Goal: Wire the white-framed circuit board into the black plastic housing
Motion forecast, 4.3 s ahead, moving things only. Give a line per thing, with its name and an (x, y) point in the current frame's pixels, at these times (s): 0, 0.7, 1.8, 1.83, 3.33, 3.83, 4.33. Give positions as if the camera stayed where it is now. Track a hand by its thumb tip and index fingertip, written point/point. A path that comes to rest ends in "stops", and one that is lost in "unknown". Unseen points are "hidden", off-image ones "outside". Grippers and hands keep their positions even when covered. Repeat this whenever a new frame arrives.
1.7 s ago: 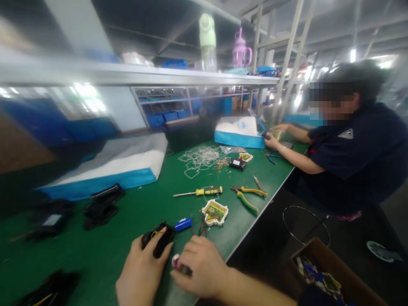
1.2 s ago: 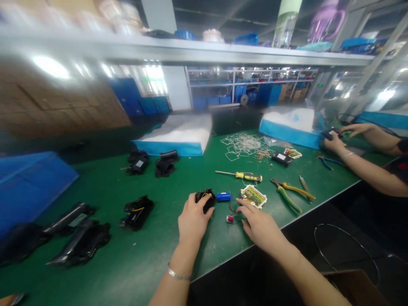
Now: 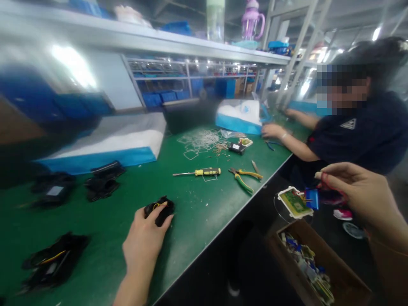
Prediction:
black plastic housing: (160, 211) (172, 209) (161, 213) (161, 213) hidden hidden hidden
left hand: (169, 214)/(164, 206) (169, 214)/(165, 205) (169, 220)/(145, 204) (168, 220)/(141, 204) unknown
right hand: (321, 176)/(321, 173) (284, 197)/(284, 195) (206, 180)/(203, 180) (206, 180)/(204, 180) (206, 174)/(203, 174) (205, 170)/(200, 170) (240, 152)/(241, 145)

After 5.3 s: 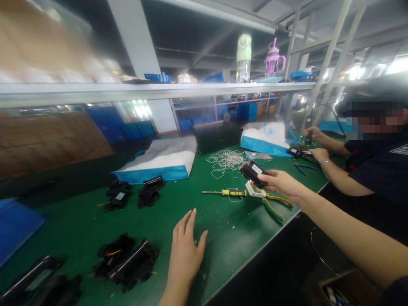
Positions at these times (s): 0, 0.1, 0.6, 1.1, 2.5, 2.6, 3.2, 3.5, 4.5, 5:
black plastic housing with white label: (254, 173) (242, 195) (208, 236) (205, 235) (199, 229) (200, 230) (206, 237) (204, 241) (207, 241) (208, 239)
white-framed circuit board: (255, 190) (241, 210) (230, 218) (230, 223) (233, 217) (234, 214) (241, 204) (239, 211) (235, 214) (235, 214)
left hand: (203, 230)/(195, 210) (205, 233)/(195, 212) (218, 250)/(199, 221) (208, 251)/(199, 220) (204, 234)/(195, 217) unknown
right hand: (259, 176)/(258, 174) (246, 200)/(245, 197) (223, 247)/(217, 234) (239, 200)/(240, 199) (232, 230)/(225, 204) (234, 222)/(228, 205) (241, 210)/(235, 199) (238, 219)/(234, 203) (235, 225)/(233, 206) (238, 226)/(230, 209)

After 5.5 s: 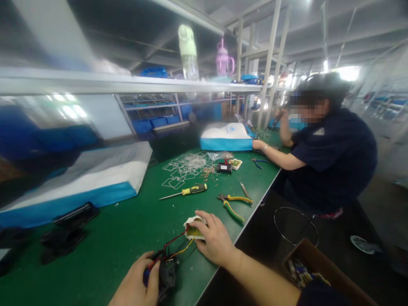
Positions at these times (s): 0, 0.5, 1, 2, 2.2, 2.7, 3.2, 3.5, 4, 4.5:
black plastic housing with white label: (162, 274) (164, 280) (163, 286) (163, 282) stops
white-framed circuit board: (195, 228) (190, 237) stops
green and yellow pliers: (233, 205) (233, 205) (231, 205) (194, 304) (193, 301) (193, 298) (194, 292) (194, 291) (197, 288) (196, 282)
left hand: (157, 263)/(157, 265) (156, 268)/(158, 268) (155, 272)/(157, 271) stops
right hand: (201, 241)/(191, 225) (208, 240)/(209, 209) (229, 211)/(231, 199) (192, 299)/(183, 300) (190, 294)/(181, 295) (188, 291)/(181, 292) (184, 289)/(184, 290) (185, 290)/(186, 291) (186, 287)/(189, 289) (186, 281)/(188, 280)

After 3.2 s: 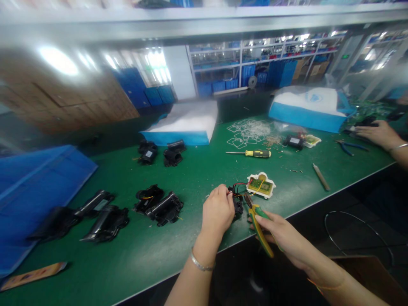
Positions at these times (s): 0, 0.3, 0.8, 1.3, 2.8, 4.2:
black plastic housing with white label: (235, 205) (235, 205) (235, 205) (236, 204) (235, 204) (208, 191)
white-framed circuit board: (260, 185) (260, 185) (260, 185) (260, 185) (260, 185) (285, 187)
green and yellow pliers: (260, 221) (260, 221) (261, 220) (261, 216) (288, 179) (296, 181)
left hand: (230, 194)/(229, 196) (230, 194)/(229, 196) (230, 194)/(229, 196) (230, 193)/(229, 196) (230, 194)/(229, 197) (212, 200)/(206, 183)
right hand: (255, 215)/(250, 216) (255, 216)/(252, 217) (254, 215)/(252, 218) (254, 211)/(251, 212) (286, 182)/(288, 171) (281, 195)/(284, 172)

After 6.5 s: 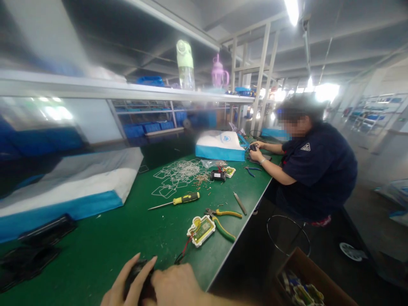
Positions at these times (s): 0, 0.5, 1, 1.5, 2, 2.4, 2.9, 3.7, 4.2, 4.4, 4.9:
black plastic housing with white label: hidden (142, 282) (136, 278) (131, 288) (132, 287) (131, 299) outside outside outside outside outside
right hand: outside/(150, 284) (146, 305)/(161, 293) outside outside outside outside outside outside outside outside (135, 294)/outside

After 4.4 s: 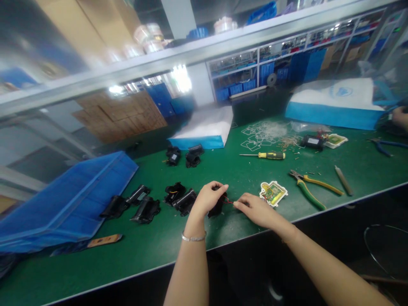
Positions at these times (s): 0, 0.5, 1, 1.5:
right hand: (236, 205)/(237, 209) (239, 190)/(234, 194) (242, 199)/(235, 198) (237, 213)/(242, 214)

